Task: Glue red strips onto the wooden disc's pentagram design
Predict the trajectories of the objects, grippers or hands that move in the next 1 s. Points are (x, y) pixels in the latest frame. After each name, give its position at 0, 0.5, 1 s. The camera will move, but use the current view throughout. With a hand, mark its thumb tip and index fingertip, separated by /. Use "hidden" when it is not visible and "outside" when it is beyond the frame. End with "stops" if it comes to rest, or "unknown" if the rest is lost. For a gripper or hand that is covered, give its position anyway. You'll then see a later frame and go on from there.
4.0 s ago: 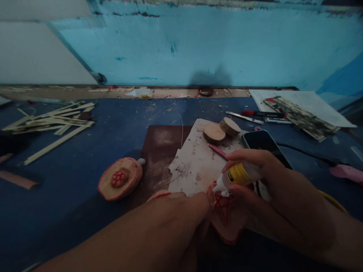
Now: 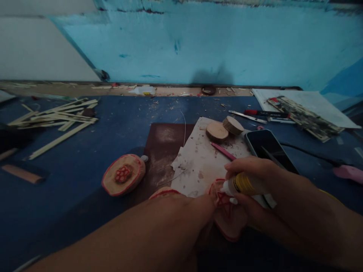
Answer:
white glue bottle with yellow label: (243, 184) (245, 183) (245, 194)
right hand: (239, 194)/(226, 173) (242, 194)/(230, 169) (241, 207)/(228, 177)

